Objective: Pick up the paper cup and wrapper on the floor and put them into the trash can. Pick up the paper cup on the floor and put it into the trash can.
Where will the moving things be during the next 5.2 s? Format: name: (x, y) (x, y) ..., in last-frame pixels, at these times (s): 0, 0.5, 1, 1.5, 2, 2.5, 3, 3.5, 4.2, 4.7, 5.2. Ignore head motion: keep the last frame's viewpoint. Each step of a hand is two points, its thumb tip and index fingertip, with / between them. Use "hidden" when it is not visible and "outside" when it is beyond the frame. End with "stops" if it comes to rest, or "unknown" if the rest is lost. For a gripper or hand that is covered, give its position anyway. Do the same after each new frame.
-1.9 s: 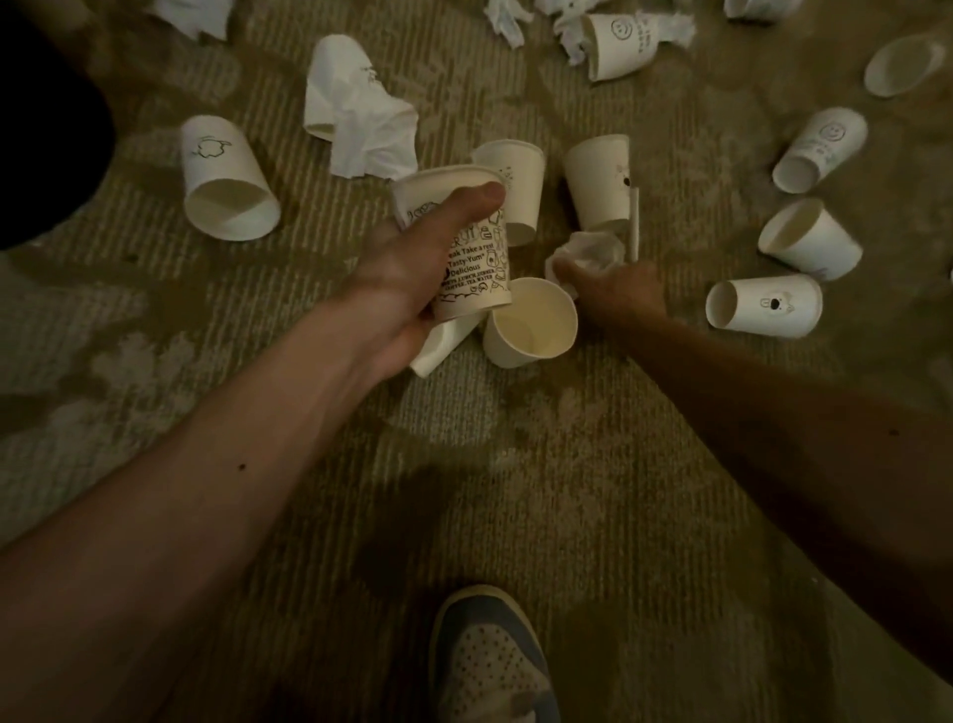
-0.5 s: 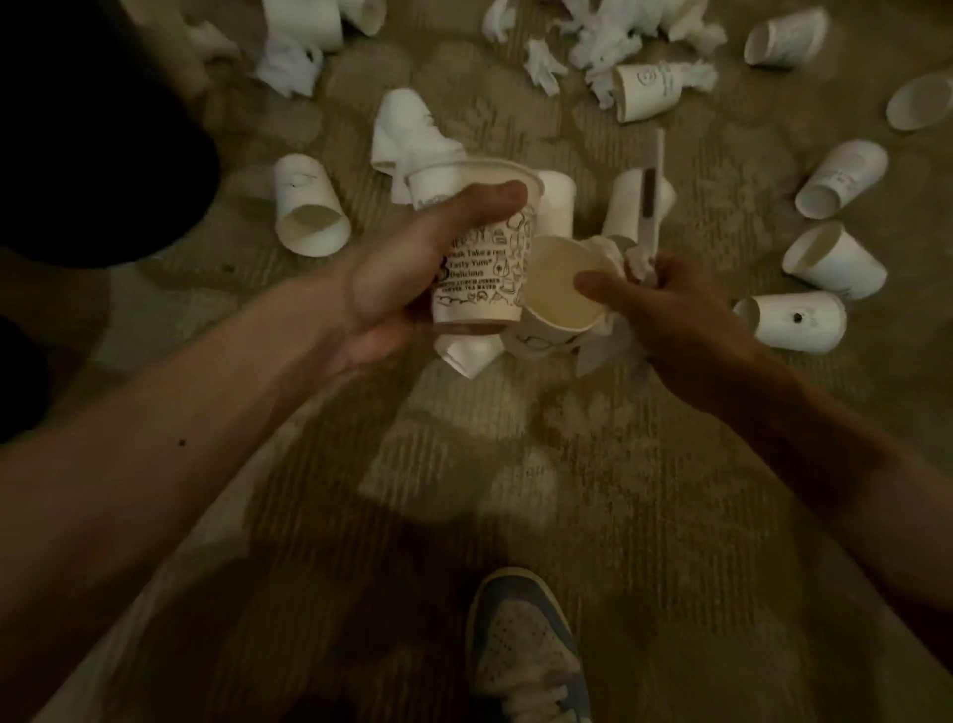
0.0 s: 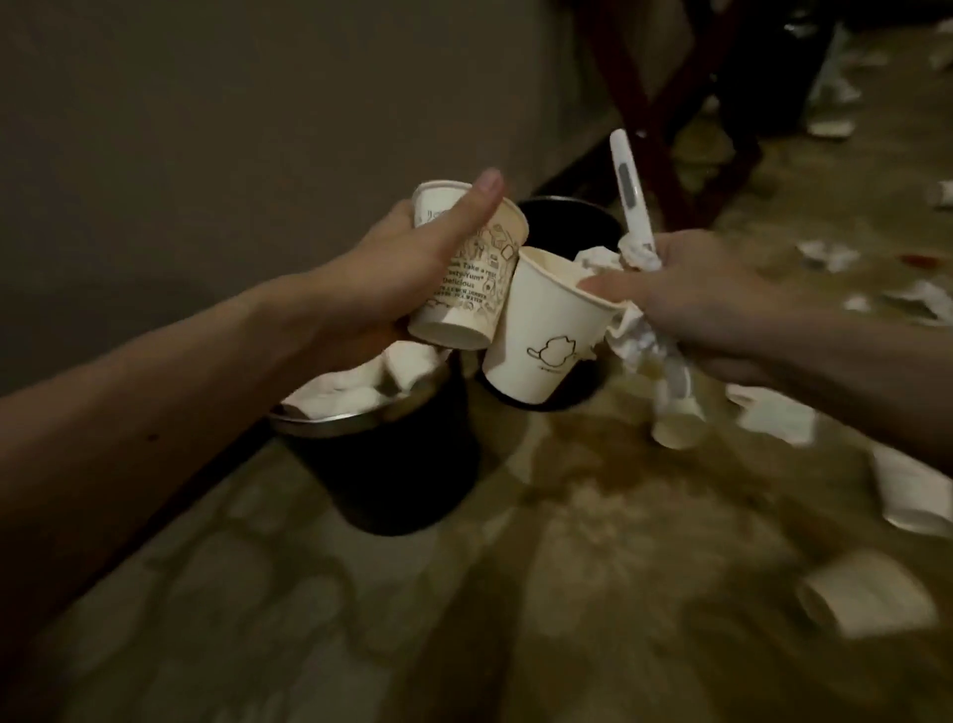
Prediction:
paper cup with doodles and text: (466, 268) (156, 309) (174, 353) stops
paper cup with cloud drawing: (545, 331) (277, 253) (226, 242) (295, 306) (261, 342) stops
crumpled white paper wrapper: (630, 310) (320, 266) (292, 266) (337, 274) (288, 260) (189, 223) (205, 271) (221, 291) stops
white toothbrush: (639, 231) (321, 190) (300, 213) (351, 223) (305, 212) (249, 195) (276, 196) (282, 282) (300, 315) stops
paper cup with cartoon face: (760, 530) (760, 530) (760, 530) (760, 530) (760, 530) (760, 530) (760, 530) (760, 530) (760, 530) (782, 506) (785, 554)
left hand: (512, 187)/(509, 241) (206, 265)/(205, 301) (220, 201)/(233, 171) (341, 324)/(290, 277) (238, 174)/(260, 163) (229, 201)/(222, 197) (230, 193)/(245, 213) (300, 231)/(304, 243) (567, 290)/(539, 312) (770, 488)/(759, 476) (825, 605)/(809, 585)
right hand: (576, 288)/(590, 280) (349, 234)/(348, 232) (292, 245)/(308, 245) (340, 217)/(360, 250) (334, 196)/(313, 224) (267, 172)/(254, 195) (294, 189)/(290, 185) (309, 291)/(316, 297) (569, 358)/(584, 365) (786, 515)/(785, 471) (798, 559)/(774, 516)

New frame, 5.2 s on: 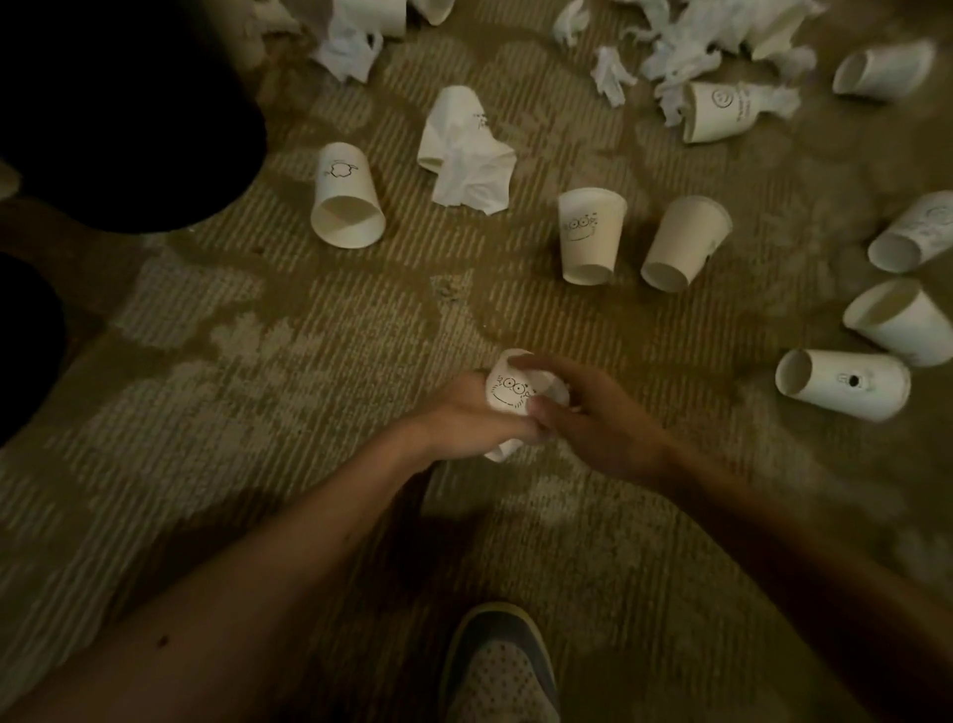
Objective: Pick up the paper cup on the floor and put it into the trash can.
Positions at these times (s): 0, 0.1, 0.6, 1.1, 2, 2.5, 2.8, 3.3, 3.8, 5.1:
paper cup with cartoon face: (521, 391) (520, 387) (489, 313) (475, 244) (532, 240) (423, 162) hidden hidden hidden hidden
paper cup with cartoon face: (591, 234) (591, 234) (588, 236) (525, 325) (548, 338) (451, 298) outside hidden hidden hidden
paper cup with bear drawing: (686, 243) (686, 243) (686, 243) (686, 243) (692, 243) (570, 247) (101, 83) hidden outside hidden
left hand: (545, 440)/(539, 419) (549, 426)/(540, 411) (523, 317)/(516, 329) (505, 256)/(505, 258) (563, 265)/(548, 263) (486, 229)/(473, 197) unknown
right hand: (526, 398)/(507, 356) (523, 386)/(503, 334) (568, 262)/(617, 242) (550, 328)/(537, 328) (657, 254)/(713, 264) (564, 280)/(609, 259) (135, 87)/(146, 16) unknown

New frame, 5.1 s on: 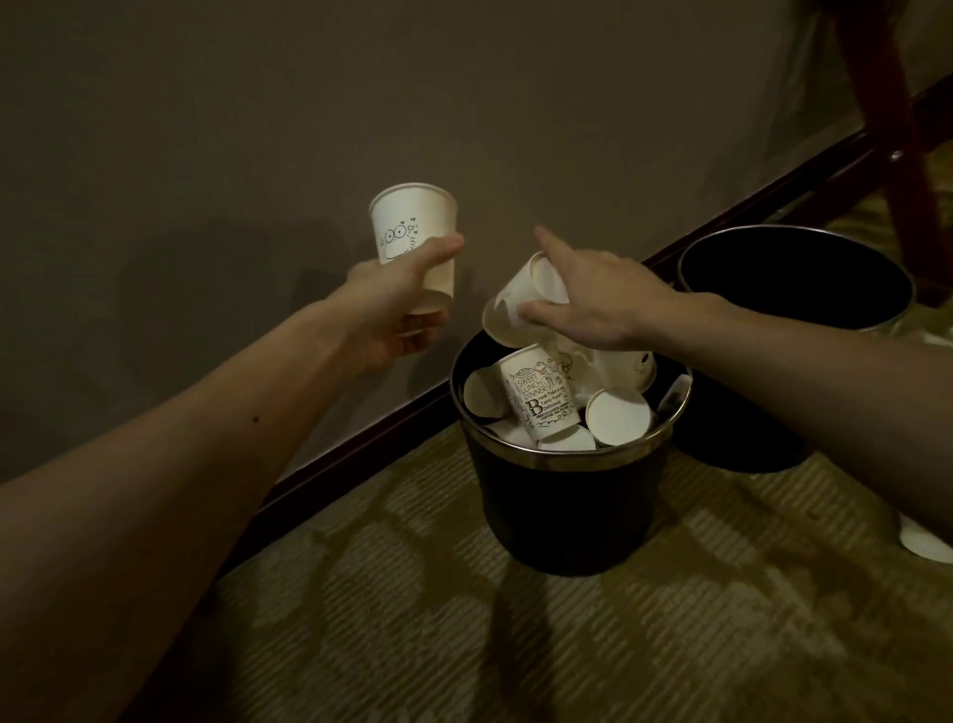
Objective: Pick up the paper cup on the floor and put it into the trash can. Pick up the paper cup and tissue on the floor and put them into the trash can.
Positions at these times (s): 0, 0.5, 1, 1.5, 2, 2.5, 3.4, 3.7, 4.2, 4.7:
paper cup with cartoon face: (415, 243) (423, 277) (469, 296) (525, 391) (528, 408) (480, 417) hidden hidden hidden hidden
paper cup with cartoon face: (524, 301) (488, 331) (501, 335) (501, 335) (501, 335) hidden hidden hidden hidden hidden
paper cup with cloud drawing: (926, 540) (926, 540) (926, 540) (926, 540) (926, 540) (926, 540) outside outside outside outside
left hand: (465, 240)/(438, 270) (455, 250)/(445, 297) (483, 276)/(470, 295) (524, 385)/(505, 335) (515, 425)/(499, 436) (558, 329)/(510, 349) outside/(907, 471) outside outside outside
right hand: (517, 303)/(537, 221) (488, 325)/(495, 278) (491, 230)/(490, 267) (500, 345)/(555, 350) (495, 402)/(527, 358) (611, 374)/(662, 393) outside outside outside outside

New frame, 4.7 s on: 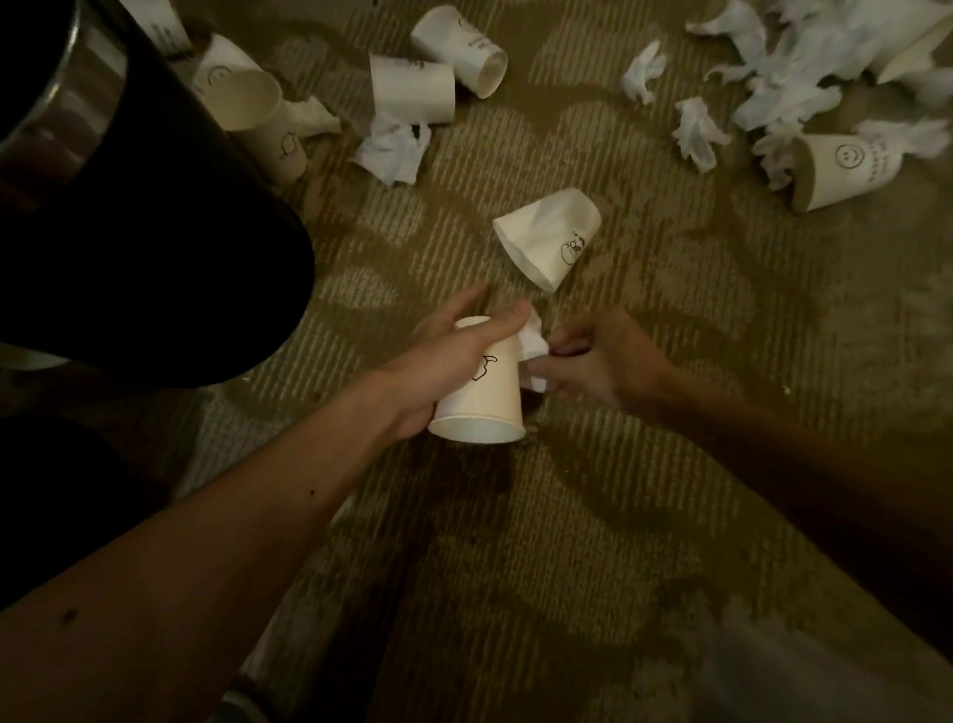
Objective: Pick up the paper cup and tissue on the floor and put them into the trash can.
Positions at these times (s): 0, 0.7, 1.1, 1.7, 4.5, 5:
paper cup with cloud drawing: (479, 382) (462, 362) (471, 368) (508, 369) (61, 265) (61, 265)
white tissue: (532, 350) (505, 318) (514, 323) (549, 327) (175, 218) (175, 218)
dented paper cup: (549, 237) (546, 230) (565, 197) (597, 325) (257, 251) (257, 251)
white paper cup: (27, 358) (27, 358) (27, 358) (27, 358) (13, 321) outside
left hand: (531, 304)/(497, 283) (492, 270)/(502, 312) (499, 286)/(511, 312) (552, 287)/(543, 301) outside unknown
right hand: (527, 370)/(531, 364) (571, 272)/(543, 200) (565, 247)/(591, 180) (602, 324)/(598, 333) outside outside

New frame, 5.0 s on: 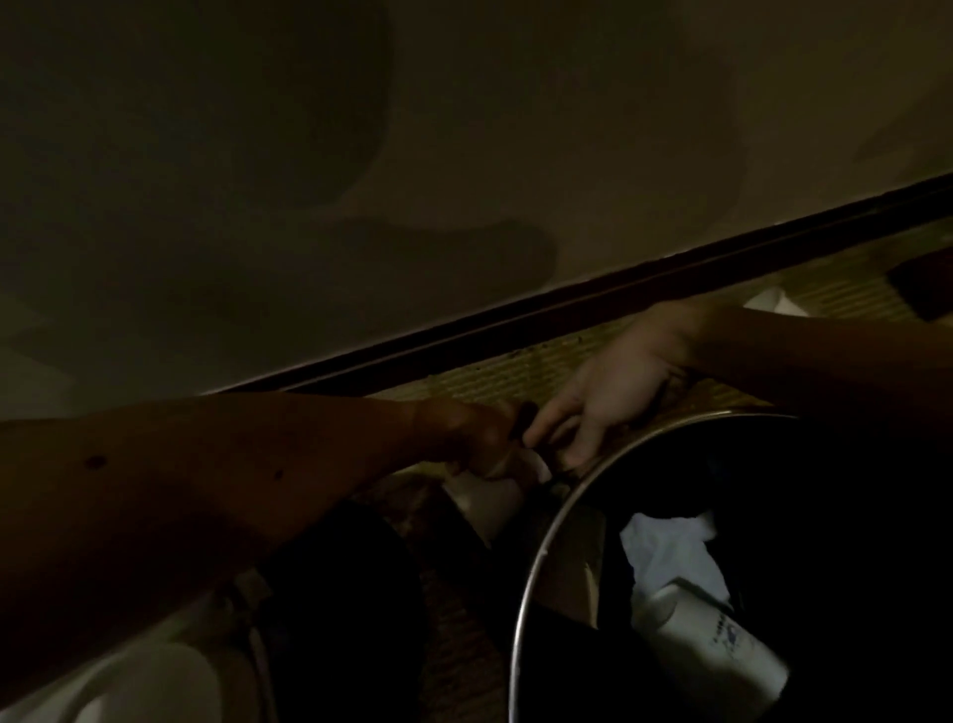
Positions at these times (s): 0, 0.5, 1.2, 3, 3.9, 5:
white paper cup: (584, 417) (709, 315) (758, 350) hidden hidden (724, 713)
paper cup with smiley and text: (776, 304) (776, 304) (791, 357) outside outside hidden
paper cup with smiley and text: (838, 493) (838, 493) (838, 493) outside hidden hidden
right hand: (562, 457)/(523, 445) (749, 260)/(737, 230) (783, 388)/(821, 344) outside outside/(698, 667) (771, 686)/(794, 647)

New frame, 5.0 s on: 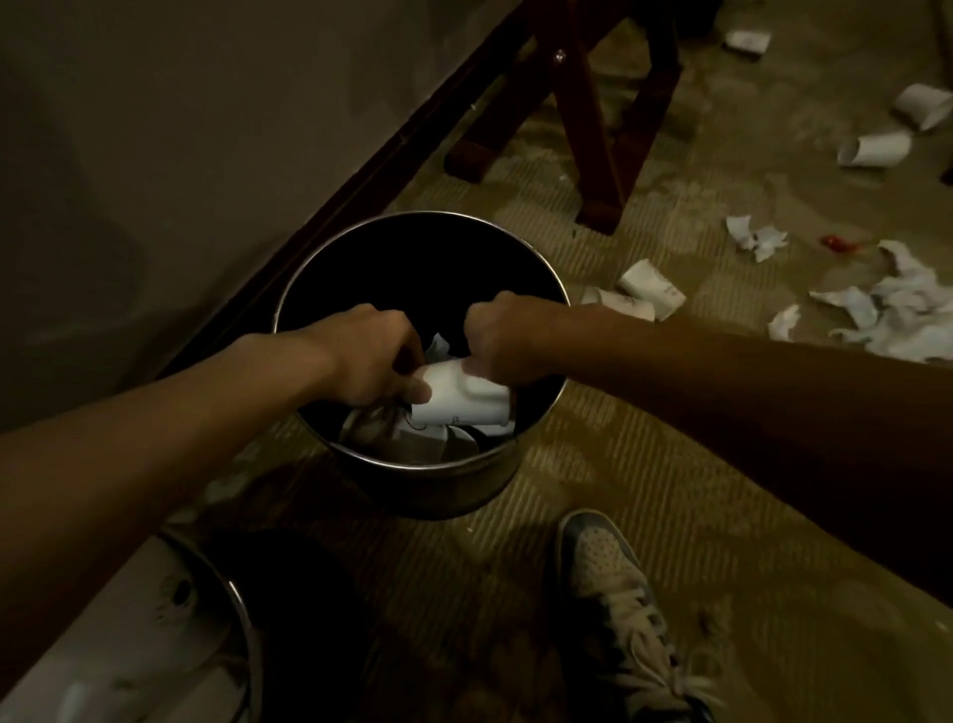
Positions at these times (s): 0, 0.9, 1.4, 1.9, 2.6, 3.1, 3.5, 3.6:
left hand: (436, 393)/(428, 377) outside outside outside outside outside outside outside
right hand: (459, 359)/(469, 343) outside outside outside outside outside outside outside

